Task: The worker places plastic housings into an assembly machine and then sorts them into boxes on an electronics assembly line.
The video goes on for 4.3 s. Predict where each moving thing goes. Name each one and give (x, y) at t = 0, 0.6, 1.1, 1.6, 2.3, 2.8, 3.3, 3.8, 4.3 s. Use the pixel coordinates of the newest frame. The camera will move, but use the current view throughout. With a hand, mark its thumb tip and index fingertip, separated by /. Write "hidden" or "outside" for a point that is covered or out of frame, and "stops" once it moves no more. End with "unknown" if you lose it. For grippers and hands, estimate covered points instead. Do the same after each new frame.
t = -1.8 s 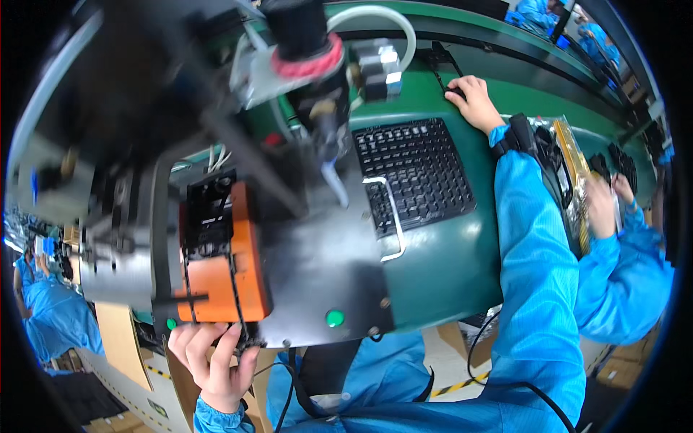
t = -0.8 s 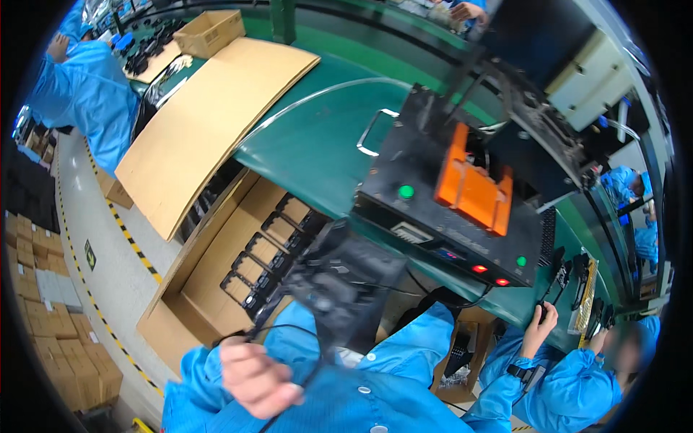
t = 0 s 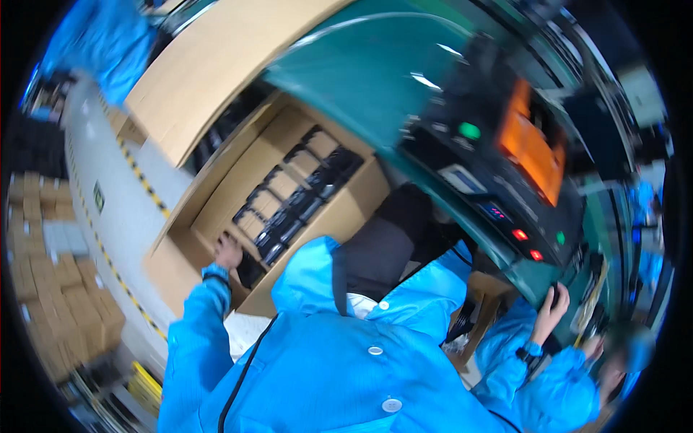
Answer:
left hand: (237, 247)/(222, 232) (334, 213)/(335, 209) (400, 255)/(404, 247) (395, 249)/(398, 244) (398, 248)/(400, 244) (397, 243)/(398, 242) (402, 247)/(404, 247) (403, 247)/(404, 247) unknown
right hand: (553, 290)/(559, 285) (569, 247)/(572, 239) (575, 193)/(575, 190) (572, 190)/(570, 187) (575, 191)/(572, 184) (579, 260)/(579, 257) (571, 264)/(572, 262) stops

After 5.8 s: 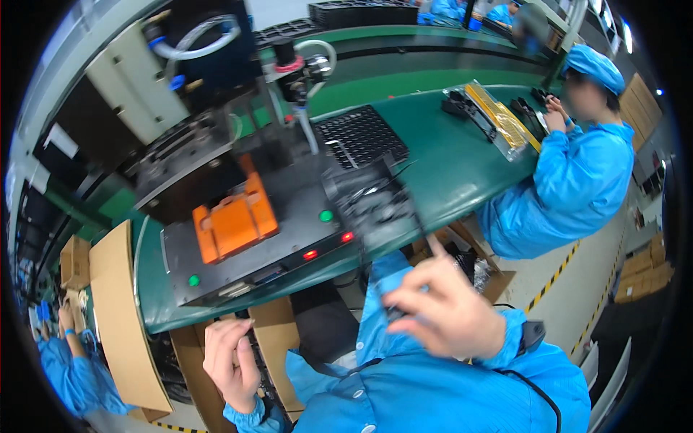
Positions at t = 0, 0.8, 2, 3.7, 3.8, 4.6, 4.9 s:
black plastic housing: (384, 233) (224, 225) (234, 217) stops
left hand: (245, 337)/(246, 326) (205, 289)/(207, 278) (217, 297)/(196, 273) (203, 300)/(186, 276) (202, 299)/(186, 275) unknown
right hand: (394, 330)/(395, 301) (223, 265)/(225, 248) (348, 138)/(347, 135) (448, 149)/(446, 144) (447, 148)/(446, 144) stops

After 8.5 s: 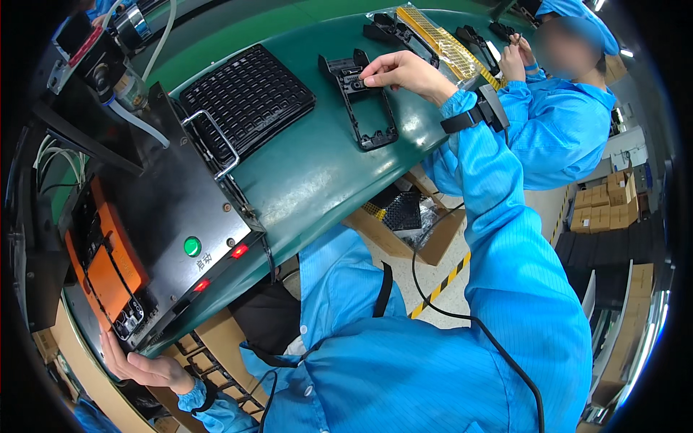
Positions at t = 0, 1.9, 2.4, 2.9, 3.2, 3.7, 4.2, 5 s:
black plastic housing: (106, 273) (106, 273) (106, 273) (106, 273) (106, 273) (103, 296) (119, 377) (180, 347)
black plastic housing: (360, 101) (360, 101) (360, 101) (360, 101) (360, 101) (369, 106) (276, 229) (158, 323)
right hand: (367, 82)/(363, 80) (370, 77)/(368, 72) (368, 76)/(367, 72) (361, 77)/(360, 72) (362, 72)/(360, 69) (379, 155)/(376, 135) (311, 334)/(307, 306) (225, 371)/(198, 357)

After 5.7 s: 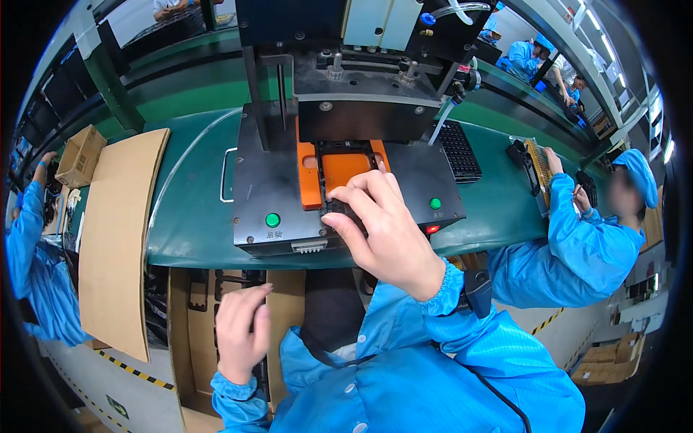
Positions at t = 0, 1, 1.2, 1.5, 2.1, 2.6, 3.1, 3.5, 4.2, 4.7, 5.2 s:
black plastic housing: (524, 165) (524, 165) (524, 165) (524, 165) (524, 165) (523, 166) (509, 193) stops
left hand: (263, 304)/(263, 288) (301, 227)/(291, 176) (286, 245)/(267, 200) (265, 246)/(248, 210) (245, 250)/(229, 216) (248, 249)/(234, 215) (249, 246)/(232, 212) (249, 245)/(231, 208) (246, 245)/(230, 207) (244, 244)/(229, 206) (239, 244)/(224, 207)
right hand: (332, 222)/(337, 196) (379, 214)/(392, 172) (412, 229)/(418, 190) (457, 136)/(454, 133) (440, 129)/(439, 129) (529, 166)/(529, 163) (508, 200)/(504, 197) (526, 193)/(522, 189) (524, 189)/(521, 186) (517, 189)/(516, 186) (517, 188)/(516, 186)

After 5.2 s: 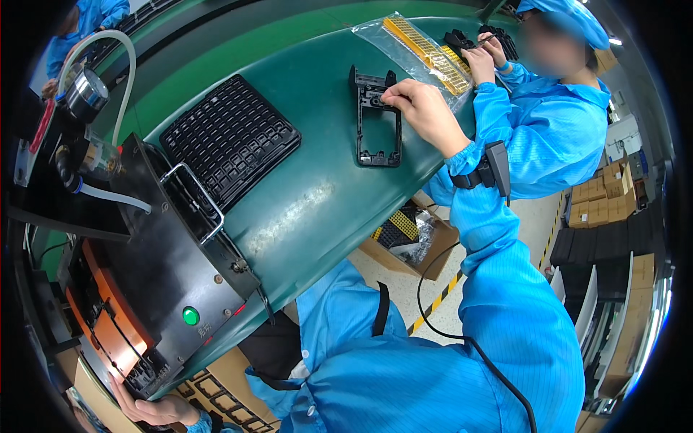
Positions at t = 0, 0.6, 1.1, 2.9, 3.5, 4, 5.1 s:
black plastic housing: (114, 330) (114, 330) (114, 330) (114, 330) (118, 366) outside outside
black plastic housing: (376, 117) (376, 117) (376, 117) (337, 147) (350, 226) (218, 346) (109, 354)
left hand: (134, 402)/(110, 377) (136, 403)/(110, 377) (134, 400)/(109, 375) (141, 421)/(117, 401) (155, 361)/(124, 353) outside (164, 419)/(151, 412)
right hand: (389, 98)/(389, 94) (387, 99)/(388, 95) (382, 98)/(382, 95) (351, 174)/(348, 155) (369, 308)/(370, 283) (308, 393)/(293, 377) (140, 377)/(126, 359)

